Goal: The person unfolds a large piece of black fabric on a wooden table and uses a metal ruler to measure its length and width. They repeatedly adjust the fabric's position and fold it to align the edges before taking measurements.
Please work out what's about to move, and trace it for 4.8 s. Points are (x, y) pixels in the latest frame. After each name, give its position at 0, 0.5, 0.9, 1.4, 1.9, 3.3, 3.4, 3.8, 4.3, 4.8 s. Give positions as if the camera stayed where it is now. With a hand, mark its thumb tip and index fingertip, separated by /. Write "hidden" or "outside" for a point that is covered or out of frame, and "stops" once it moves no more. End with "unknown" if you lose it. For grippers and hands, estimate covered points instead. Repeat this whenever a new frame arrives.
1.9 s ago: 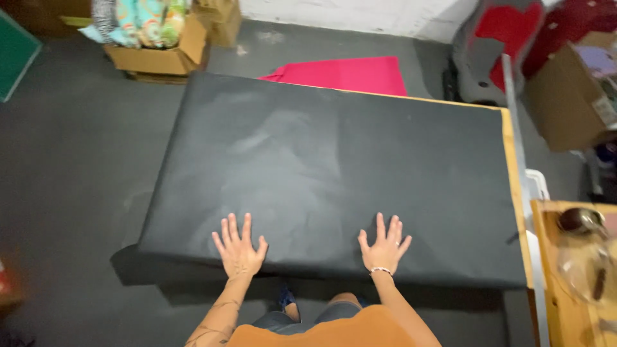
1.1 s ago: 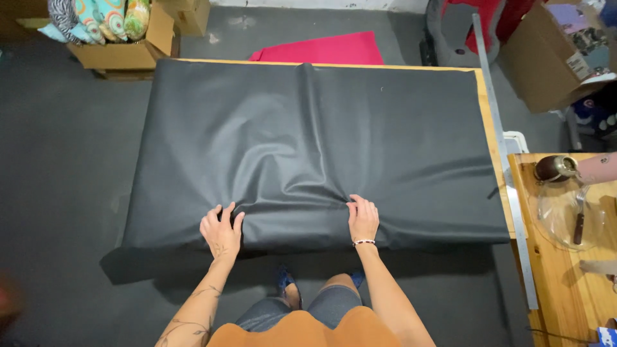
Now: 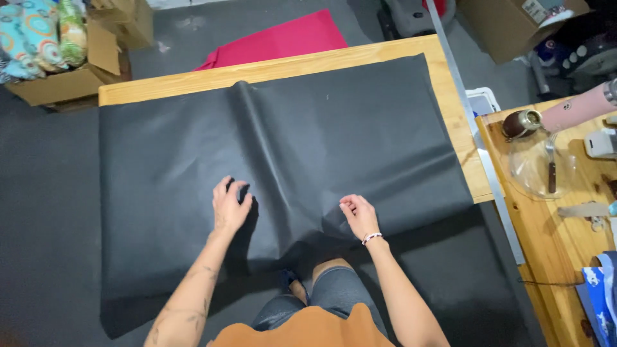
large black fabric sheet: (280, 183) (287, 172) (289, 168) (290, 167) (284, 174) (295, 114) (298, 117) (319, 144) stops
long metal ruler: (469, 114) (469, 114) (469, 114) (469, 114) (469, 114) (469, 114) (469, 114) (469, 114) (451, 101) (473, 104)
left hand: (249, 196)/(244, 184) (259, 120)/(242, 83) (259, 127)/(248, 120) (214, 161)/(219, 112) (215, 150)/(215, 133) (330, 181)/(314, 150) (332, 180)/(315, 151) (334, 169)/(315, 141) (374, 253)/(372, 258) (399, 233)/(394, 235)
right hand: (342, 206)/(342, 202) (354, 121)/(355, 110) (343, 104)/(338, 77) (365, 128)/(359, 97) (356, 119)/(355, 105) (414, 165)/(420, 160) (430, 185)/(436, 183) (441, 248)/(437, 256) (504, 234)/(509, 232) (497, 233)/(488, 233)

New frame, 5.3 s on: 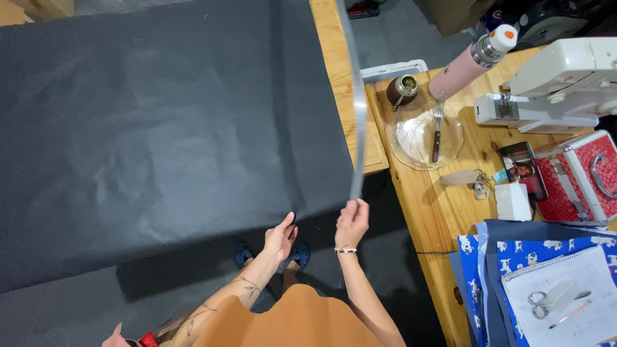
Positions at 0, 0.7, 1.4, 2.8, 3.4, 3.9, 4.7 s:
large black fabric sheet: (159, 130) (160, 141) (170, 142) (186, 150) (179, 148) (170, 148) (167, 150)
long metal ruler: (354, 63) (308, 67) (311, 81) (316, 101) (314, 96) stops
left hand: (296, 213)/(284, 224) (301, 225)/(291, 233) (301, 228)/(292, 238) (300, 236)/(294, 243) (301, 237)/(295, 245) (302, 237)/(296, 244) (281, 234)/(274, 244)
right hand: (352, 203)/(349, 202) (335, 201)/(344, 195) (341, 216)/(343, 218) (342, 228)/(348, 228) (340, 228)/(347, 230) (339, 228)/(347, 230) (347, 224)/(359, 226)

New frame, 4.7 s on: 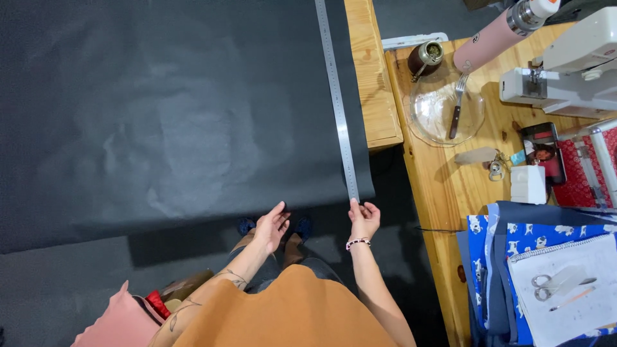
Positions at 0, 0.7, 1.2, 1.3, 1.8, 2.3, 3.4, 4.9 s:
large black fabric sheet: (174, 106) (185, 107) (177, 114) (180, 113) (194, 113) (193, 119) (117, 87) (121, 95)
long metal ruler: (330, 58) (354, 62) (372, 62) (373, 62) (378, 70) stops
left hand: (286, 204)/(278, 213) (270, 209)/(261, 219) (273, 219)/(267, 228) (271, 217)/(266, 227) (209, 221)/(219, 226) (66, 244)/(77, 220) outside outside
right hand: (352, 199)/(364, 201) (381, 197)/(384, 194) (389, 201)/(391, 198) (396, 200)/(391, 199) (336, 203)/(330, 207) (335, 210)/(339, 207) (228, 190)/(238, 186) (266, 175)/(273, 167)

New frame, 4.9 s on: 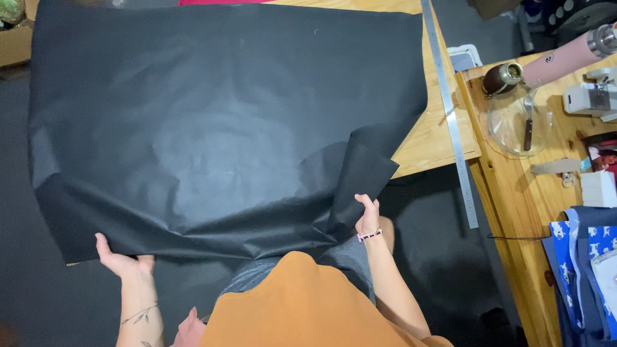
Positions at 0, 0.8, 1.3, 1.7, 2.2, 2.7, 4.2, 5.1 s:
large black fabric sheet: (227, 130) (229, 127) (233, 125) (231, 125) (217, 112) (205, 125) (207, 118) (242, 129)
left hand: (100, 234)/(112, 220) (123, 228)/(132, 225) (128, 228)/(136, 227) (133, 223)/(137, 225) (147, 133)/(131, 149) (284, 147)/(273, 122) (191, 170)/(164, 154) (134, 240)/(100, 246)
right hand: (357, 196)/(359, 187) (346, 186)/(355, 185) (345, 184)/(352, 183) (344, 185)/(350, 184) (297, 204)/(305, 195) (279, 225)/(276, 211) (360, 190)/(372, 184) (374, 216)/(382, 211)

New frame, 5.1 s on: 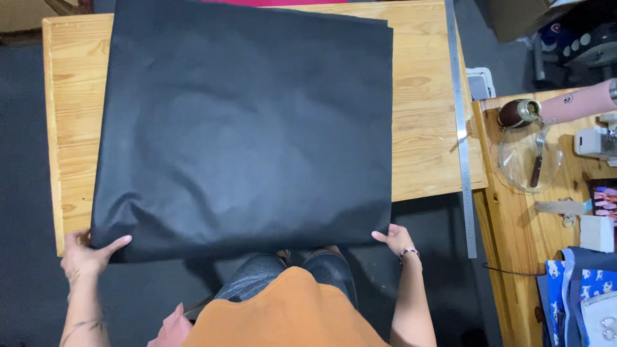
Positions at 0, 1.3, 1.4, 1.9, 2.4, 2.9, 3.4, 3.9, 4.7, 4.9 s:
large black fabric sheet: (249, 130) (270, 129) (271, 132) (268, 124) (261, 133) (267, 127) (267, 125) (267, 125) (268, 136) (266, 134)
left hand: (126, 233)/(90, 235) (138, 240)/(121, 251) (140, 244)/(118, 255) (143, 199)/(130, 206) (134, 172)/(131, 182) (135, 171)/(130, 177) (138, 169)/(131, 179) (141, 168)/(128, 178) (151, 265)/(143, 268) (139, 260)/(131, 270)
right hand: (372, 233)/(380, 228) (410, 224)/(418, 235) (411, 229)/(422, 238) (412, 169)/(412, 164) (410, 148)/(412, 151) (409, 141)/(415, 147) (411, 136)/(416, 146) (414, 141)/(414, 147) (415, 204)/(415, 200) (415, 209)/(432, 203)

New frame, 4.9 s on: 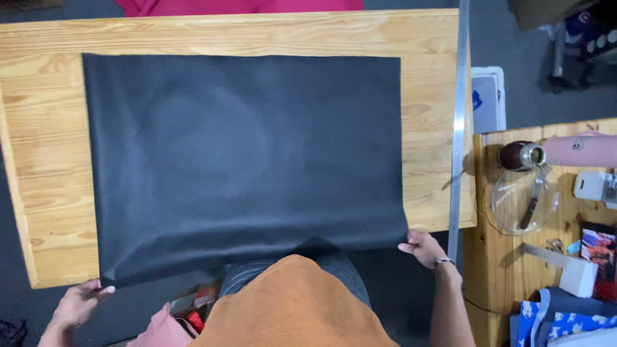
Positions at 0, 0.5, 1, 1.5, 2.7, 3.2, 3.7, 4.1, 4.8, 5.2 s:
large black fabric sheet: (248, 159) (258, 161) (238, 129) outside (247, 147) (248, 149) (248, 140) (251, 147) stops
long metal ruler: (460, 114) (460, 114) (460, 114) (460, 114) (460, 114) (460, 114) (460, 114) (460, 114) (458, 132) (454, 98)
left hand: (116, 288)/(108, 297) (54, 189)/(43, 197) (22, 64)/outside unknown
right hand: (398, 247)/(416, 245) (416, 157)/(436, 137) (425, 3)/outside outside (401, 241)/(408, 232) (394, 216)/(396, 212) (393, 201)/(404, 197) (394, 202)/(404, 202) (437, 228)/(459, 231) (443, 234)/(457, 226)

